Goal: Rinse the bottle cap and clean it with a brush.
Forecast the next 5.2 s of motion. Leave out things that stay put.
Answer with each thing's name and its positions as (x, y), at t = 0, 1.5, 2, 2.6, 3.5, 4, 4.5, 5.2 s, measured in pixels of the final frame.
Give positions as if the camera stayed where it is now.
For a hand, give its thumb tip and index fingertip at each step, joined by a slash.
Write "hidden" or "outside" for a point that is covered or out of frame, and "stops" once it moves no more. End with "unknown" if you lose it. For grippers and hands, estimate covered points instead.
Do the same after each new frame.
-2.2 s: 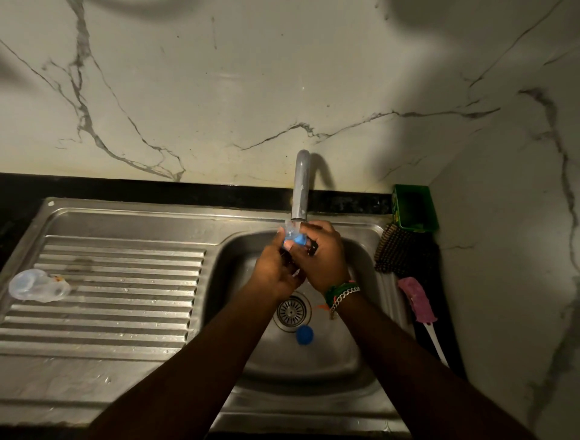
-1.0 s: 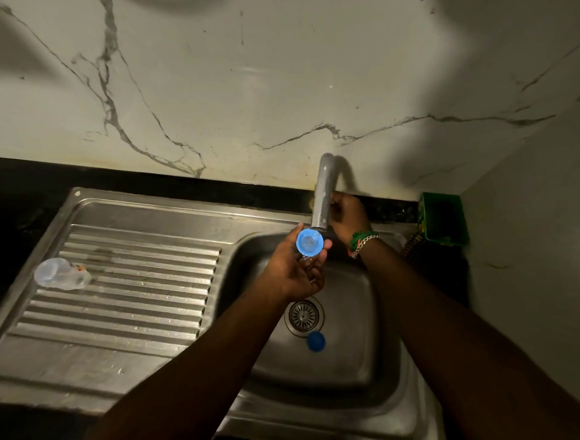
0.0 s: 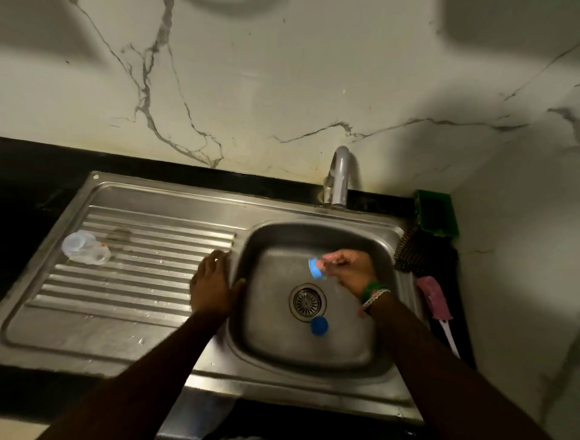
clear bottle nipple with light blue ring: (316, 268) (132, 255) stops
dark blue bottle cap: (319, 326) hidden (313, 324) (346, 304) (320, 224) (324, 226) (323, 228) (331, 225)
left hand: (245, 280)/(228, 261) (183, 318)/(172, 287) (219, 322)/(215, 289) (291, 294)/(280, 267) (330, 240)/(319, 217) (329, 238)/(325, 216) (315, 214)/(332, 229) (338, 230)/(328, 217)
right hand: (320, 273)/(325, 268) (272, 293)/(278, 293) (312, 327)/(320, 321) (332, 306)/(342, 303) (331, 206)/(330, 195) (341, 235)/(334, 229) (332, 243)/(324, 229) (338, 232)/(328, 230)

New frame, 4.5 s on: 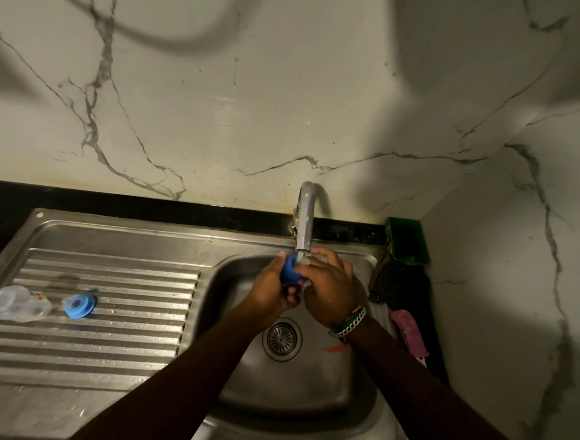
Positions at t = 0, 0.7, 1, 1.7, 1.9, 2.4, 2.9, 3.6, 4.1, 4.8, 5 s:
left hand: (283, 255)/(302, 268) (307, 272)/(297, 257) (303, 278)/(297, 259) (299, 278)/(299, 262) (292, 271)/(291, 256) (293, 271)/(295, 264) (279, 257)/(291, 261) (297, 271)/(297, 259) (279, 257)/(293, 265) (289, 258)/(298, 267) (288, 260)/(299, 265)
right hand: (301, 287)/(292, 271) (308, 272)/(298, 269) (305, 254)/(291, 268) (302, 257)/(291, 271) (299, 259)/(289, 268) (300, 259)/(291, 267) (290, 278)/(284, 274) (304, 266)/(297, 272) (289, 285)/(283, 269) (298, 288)/(295, 266) (296, 290)/(290, 275)

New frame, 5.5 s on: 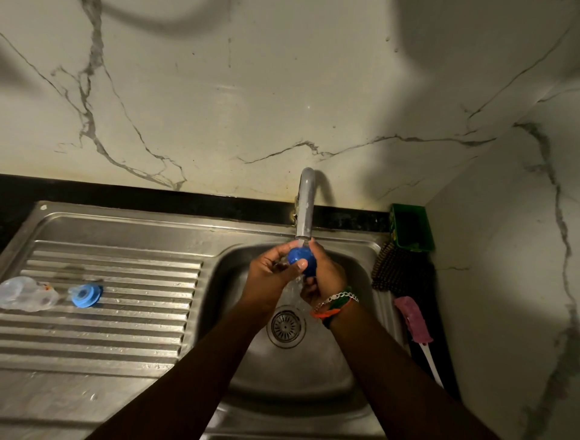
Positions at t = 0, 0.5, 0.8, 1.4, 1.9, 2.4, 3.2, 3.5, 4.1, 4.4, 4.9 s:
dark blue bottle cap: (302, 261) (308, 261) (289, 258) (298, 257) (292, 260) (296, 270) (310, 293) (305, 301) (291, 296) (291, 297) (297, 304)
pink sponge brush with white handle: (425, 345) (425, 345) (425, 345) (425, 345) (425, 345) (425, 345) (419, 400) (453, 417) (445, 385) (447, 399) (440, 433)
left hand: (298, 263)/(297, 248) (300, 256)/(305, 250) (284, 243)/(292, 252) (291, 246)/(305, 254) (288, 248)/(287, 250) (303, 265)/(296, 256) (300, 271)/(314, 285) (301, 282)/(306, 291) (286, 279)/(287, 282) (285, 291)/(288, 283) (289, 300)/(293, 279)
right hand: (308, 243)/(296, 259) (312, 250)/(299, 255) (292, 273)/(286, 255) (324, 237)/(312, 235) (302, 223)/(299, 218) (347, 270)/(346, 263) (348, 307)/(338, 285) (319, 319)/(316, 300) (320, 303)/(311, 285) (317, 305)/(312, 286) (319, 318)/(320, 306)

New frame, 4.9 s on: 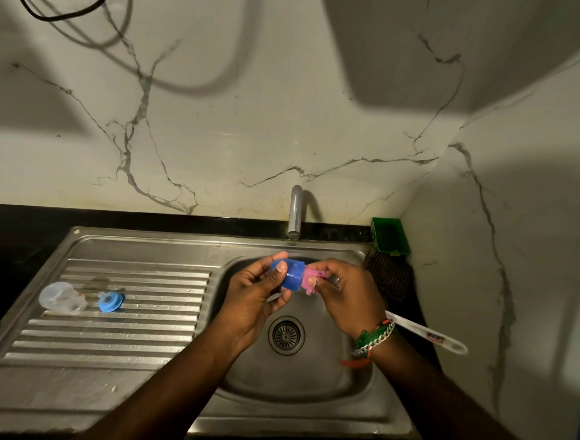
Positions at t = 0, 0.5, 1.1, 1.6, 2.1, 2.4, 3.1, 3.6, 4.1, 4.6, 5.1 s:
dark blue bottle cap: (290, 274) (292, 264) (296, 260) (290, 264) (290, 259) (291, 257) (275, 264) (286, 273) (290, 271) (295, 270) (300, 268)
left hand: (283, 268)/(286, 257) (285, 261)/(288, 247) (284, 259)/(288, 239) (282, 259)/(286, 242) (279, 254)/(285, 242) (283, 256)/(287, 242) (271, 258)/(270, 248) (278, 259)/(295, 262) (278, 256)/(301, 260) (299, 251)/(306, 257) (281, 245)/(304, 254)
right hand: (306, 278)/(307, 273) (318, 271)/(317, 267) (320, 272)/(319, 261) (315, 271)/(315, 256) (314, 271)/(311, 259) (316, 275)/(313, 264) (327, 282)/(327, 272) (304, 266)/(308, 256) (310, 271)/(300, 255) (312, 262)/(306, 250) (317, 258)/(311, 245)

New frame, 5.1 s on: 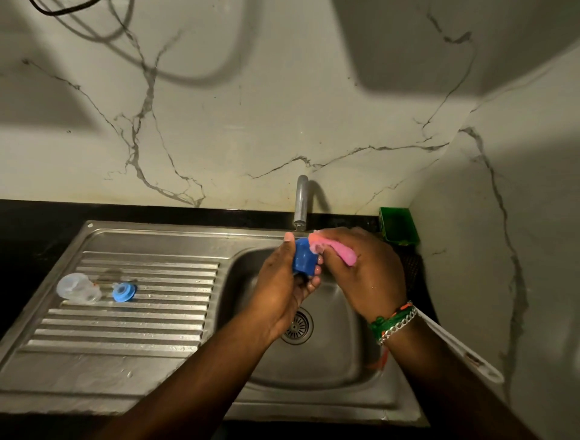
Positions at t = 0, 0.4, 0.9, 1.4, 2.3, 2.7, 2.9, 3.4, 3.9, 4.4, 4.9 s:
dark blue bottle cap: (305, 257) (298, 248) (300, 256) (306, 267) (303, 258) (307, 258) (306, 259) (302, 260) (312, 272) (304, 269) (299, 261)
pink sponge brush with white handle: (390, 292) (381, 291) (378, 286) (377, 287) (383, 293) (377, 290) (375, 287) (354, 287) (382, 296) (359, 287) (403, 301)
left hand: (286, 234)/(310, 243) (281, 228)/(309, 240) (295, 232)/(304, 242) (297, 241)/(313, 252) (292, 240)/(316, 250) (301, 235)/(318, 247) (296, 239)/(316, 247) (316, 242)/(321, 247) (301, 244)/(319, 256) (282, 237)/(316, 257) (294, 241)/(310, 251)
right hand: (322, 246)/(316, 233) (321, 261)/(313, 241) (327, 250)/(315, 234) (332, 251)/(319, 241) (323, 257)/(314, 245) (328, 252)/(317, 240) (326, 253)/(318, 244) (319, 255)/(312, 239) (322, 252)/(317, 241) (321, 256)/(312, 240) (323, 270)/(319, 252)

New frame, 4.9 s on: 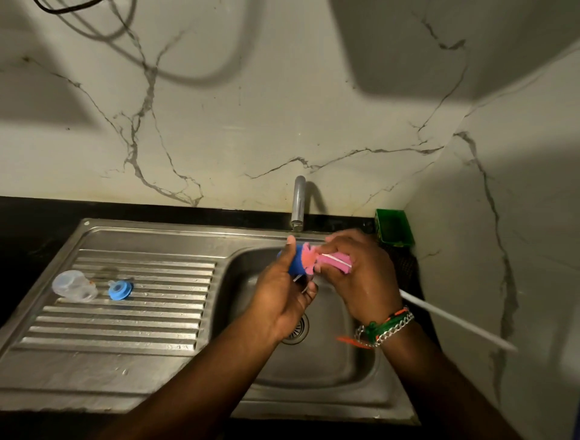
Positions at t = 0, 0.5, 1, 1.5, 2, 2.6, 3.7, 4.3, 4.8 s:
dark blue bottle cap: (295, 259) (297, 261) (302, 258) (301, 261) (299, 262) (293, 244) (294, 239) (299, 244) (299, 239)
pink sponge brush with white handle: (394, 290) (392, 286) (379, 284) (394, 280) (397, 304) (384, 268) stops
left hand: (291, 239)/(306, 249) (299, 252)/(302, 252) (304, 253)/(304, 249) (293, 250)/(304, 264) (291, 253)/(302, 263) (284, 236)/(303, 244) (285, 230)/(297, 238) (308, 247)/(302, 232) (301, 241)/(297, 232)
right hand: (319, 268)/(316, 250) (315, 275)/(319, 262) (319, 268)/(333, 268) (372, 278)/(372, 270) (384, 314)/(383, 293) (299, 250)/(299, 221) (300, 252)/(292, 242) (308, 242)/(298, 248) (307, 234)/(290, 238)

